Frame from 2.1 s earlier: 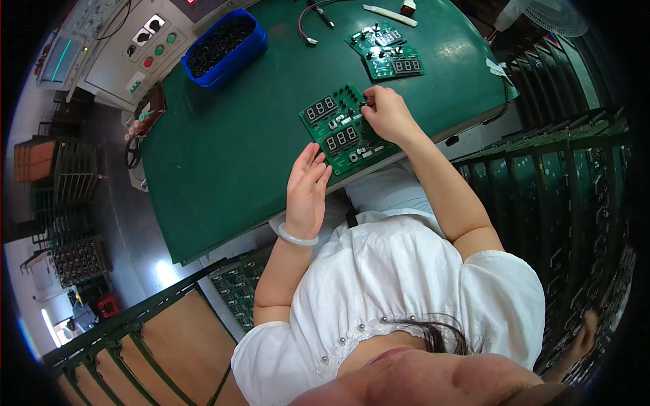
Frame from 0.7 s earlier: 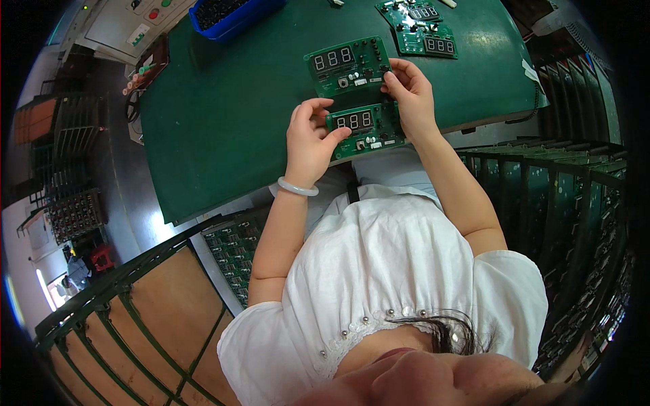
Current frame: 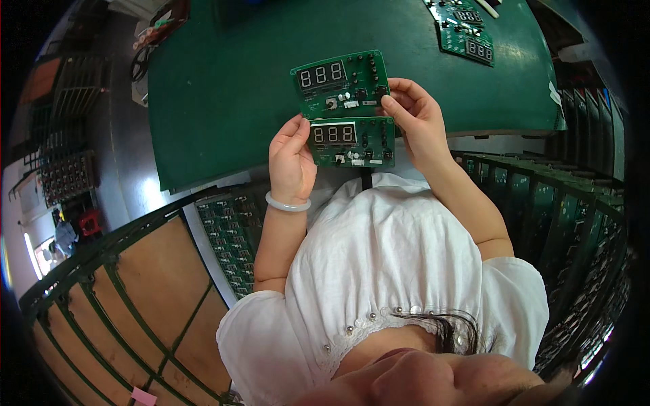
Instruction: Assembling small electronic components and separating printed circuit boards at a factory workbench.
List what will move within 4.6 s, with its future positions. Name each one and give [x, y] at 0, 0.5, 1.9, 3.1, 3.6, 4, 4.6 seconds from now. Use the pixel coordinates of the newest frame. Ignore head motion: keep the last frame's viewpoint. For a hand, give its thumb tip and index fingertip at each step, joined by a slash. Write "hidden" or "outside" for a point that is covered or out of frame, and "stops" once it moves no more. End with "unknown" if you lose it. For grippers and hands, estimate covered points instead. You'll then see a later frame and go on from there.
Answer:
green circuit board with digit display: [340, 83] [256, 177] [261, 208] [317, 103] [354, 114] [342, 118] [341, 116]
green circuit board with digit display: [351, 142] [297, 223] [288, 253] [304, 194] [323, 195] [331, 201] [332, 198]
white-handled utility knife: [487, 8] [487, 8] [487, 8] [487, 8] [472, 46] [449, 93] [389, 153]
left hand: [302, 118]/[315, 108] [278, 166]/[293, 166] [304, 189]/[307, 203] [316, 114]/[321, 152] [360, 128]/[355, 156] [353, 130]/[360, 155] [350, 129]/[358, 163]
right hand: [383, 99]/[381, 85] [305, 186]/[289, 168] [308, 169]/[303, 167] [439, 76]/[434, 72] [492, 11]/[495, 12] [450, 112]/[444, 81] [398, 185]/[390, 156]

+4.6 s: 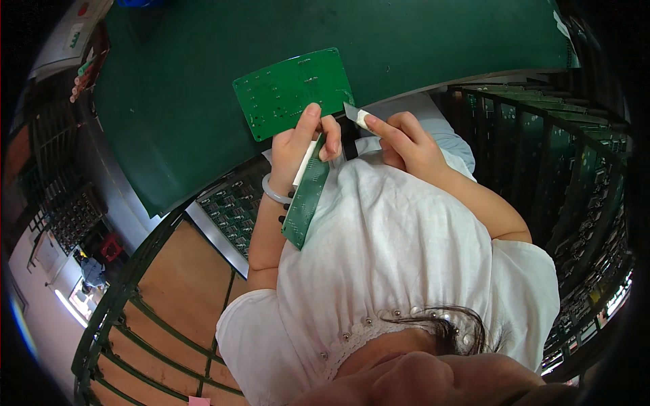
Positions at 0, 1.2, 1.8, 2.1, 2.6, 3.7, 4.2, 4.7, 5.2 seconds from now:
green circuit board with digit display: [306, 195] [316, 195] [326, 191] [330, 189] [329, 189] [335, 190] stops
white-handled utility knife: [366, 121] [357, 108] [359, 103] [387, 114] [354, 108] [353, 112] [351, 108] [353, 108] [356, 108]
left hand: [310, 104]/[329, 143] [314, 101]/[336, 141] [312, 98]/[335, 134] [317, 97]/[339, 134] stops
right hand: [388, 150]/[368, 123] [369, 148]/[358, 110] [382, 143]/[365, 105] [387, 148]/[387, 106] [364, 143]/[360, 103] [368, 147]/[364, 109] [358, 146]/[361, 108] [356, 150]/[362, 108] [352, 145]/[361, 108]

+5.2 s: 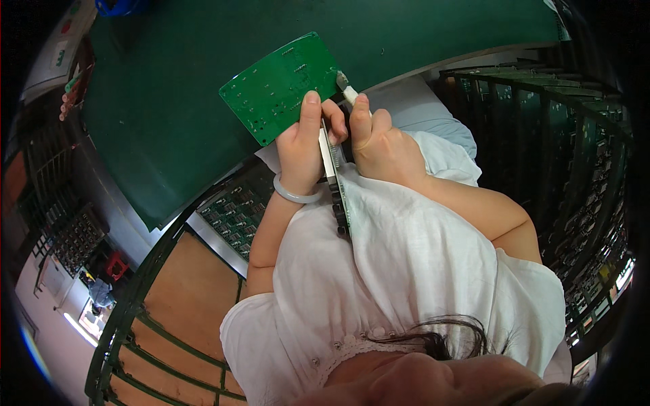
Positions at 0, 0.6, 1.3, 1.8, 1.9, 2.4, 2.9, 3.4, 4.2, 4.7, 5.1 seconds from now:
white-handled utility knife: [351, 96] [351, 98] [356, 97] [370, 100] [367, 96] [360, 102] [383, 100] [378, 104] [376, 105] [398, 107] [371, 108]
left hand: [307, 91]/[338, 126] [307, 93]/[336, 126] [306, 93]/[337, 128] [299, 95]/[331, 132] [298, 95]/[330, 132] [300, 95]/[330, 136] [299, 94]/[327, 135] [300, 96]/[329, 136] [304, 94]/[332, 134] [302, 96]/[324, 130] [304, 96]/[325, 132]
right hand: [350, 136]/[356, 97] [354, 139]/[361, 98] [357, 134]/[362, 101] [376, 135]/[375, 98] [375, 134]/[372, 97] [371, 135]/[364, 96] [392, 114]/[379, 102] [387, 113]/[376, 105] [386, 113]/[377, 112] [404, 121]/[392, 115] [393, 122]/[370, 104]

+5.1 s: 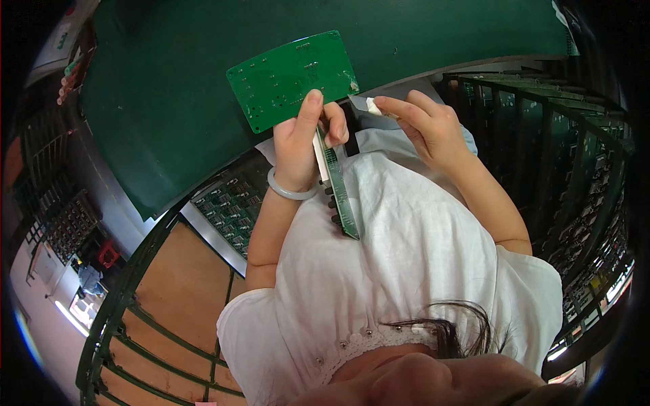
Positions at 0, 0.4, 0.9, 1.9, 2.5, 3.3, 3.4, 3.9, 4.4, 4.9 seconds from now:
green circuit board with digit display: [292, 81] [291, 81] [289, 83] [244, 96] [247, 49] [296, 79] [301, 72] [275, 65] [263, 109] [258, 128]
green circuit board with digit display: [337, 185] [336, 184] [345, 184] [297, 193] [310, 164] [262, 202] [262, 198] [296, 164] [292, 184] [285, 192]
white-handled utility knife: [380, 108] [378, 103] [368, 93] [415, 69] [524, 12] [524, 21] stops
left hand: [313, 90]/[332, 128] [308, 88]/[330, 133] [315, 88]/[343, 126] [258, 98]/[287, 140] [267, 58]/[302, 101] [266, 90]/[317, 117] [255, 92]/[321, 90] [329, 88]/[366, 84] [312, 100]/[342, 127] [304, 108]/[321, 145]
right hand: [399, 123]/[378, 103] [399, 120]/[377, 99] [383, 119]/[375, 87] [424, 84]/[420, 61] [520, 19]/[524, 7] [335, 39]/[314, 38] [341, 32]/[319, 29] [325, 22]/[297, 12] [298, 75]/[278, 68] [286, 91]/[271, 86]

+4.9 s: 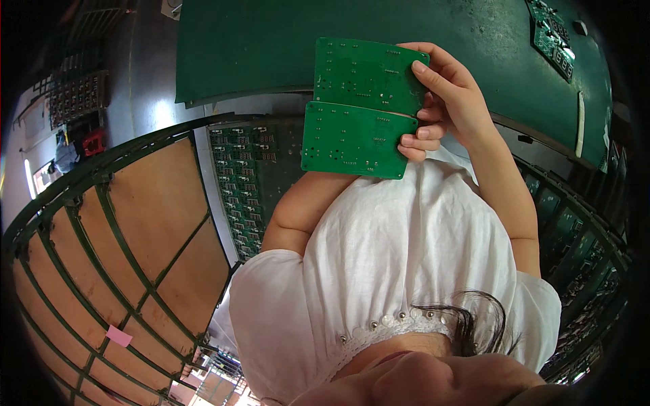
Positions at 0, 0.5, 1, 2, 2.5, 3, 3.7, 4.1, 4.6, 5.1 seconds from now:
green circuit board with digit display: [371, 76] [368, 70] [357, 81] [379, 79] [395, 97] [402, 97] [402, 98] [403, 99] [299, 77] [263, 177]
green circuit board with digit display: [359, 140] [358, 147] [349, 155] [362, 162] [376, 166] [376, 168] [379, 168] [380, 172] [318, 168] [294, 191]
left hand: [417, 86]/[418, 119] [408, 82]/[414, 113] [403, 88]/[405, 118] [423, 105]/[413, 129] [429, 117]/[420, 137] [434, 128]/[423, 140] [434, 128]/[423, 143] [437, 130]/[424, 145] [331, 102]/[331, 118] [259, 198]/[271, 199]
right hand: [417, 64]/[401, 55] [415, 63]/[399, 53] [411, 68]/[392, 54] [404, 62]/[392, 35] [375, 73]/[371, 66] [385, 61]/[379, 55] [388, 66]/[384, 59] [386, 60]/[381, 48] [423, 57]/[416, 51] [289, 139]/[273, 138]

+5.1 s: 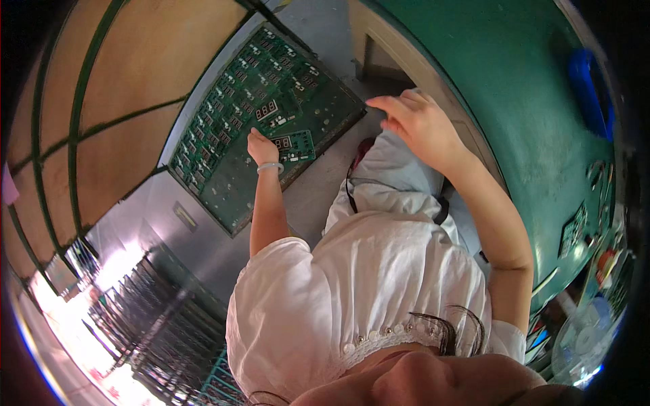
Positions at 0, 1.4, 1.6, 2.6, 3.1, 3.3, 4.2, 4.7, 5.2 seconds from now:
green circuit board with digit display: [275, 110] [289, 112] [289, 109] [289, 109] hidden hidden hidden hidden hidden
green circuit board with digit display: [292, 147] [261, 118] [261, 118] [261, 118] hidden hidden hidden hidden hidden
green circuit board with digit display: [569, 242] [569, 242] [569, 242] [569, 242] [569, 242] [569, 242] [568, 229] [566, 233] [566, 213]
green circuit board with digit display: [577, 220] [577, 220] [577, 220] [577, 220] [577, 220] [577, 220] [574, 204] [591, 250] [578, 260]
left hand: [256, 126]/[263, 136] [289, 128]/[289, 128] [288, 139]/[290, 140] [280, 119]/[263, 126] [248, 63]/[231, 68] [263, 10]/[237, 5] [555, 243]/[563, 236] [551, 252]/[565, 241] [544, 212]/[557, 223]
right hand: [396, 122]/[388, 107] [452, 45]/[445, 21] [451, 45]/[444, 21] [446, 50]/[439, 25] [427, 64]/[445, 67] [532, 150]/[542, 145] [578, 211]/[581, 208] [591, 256]/[592, 259] [576, 266]/[575, 268]

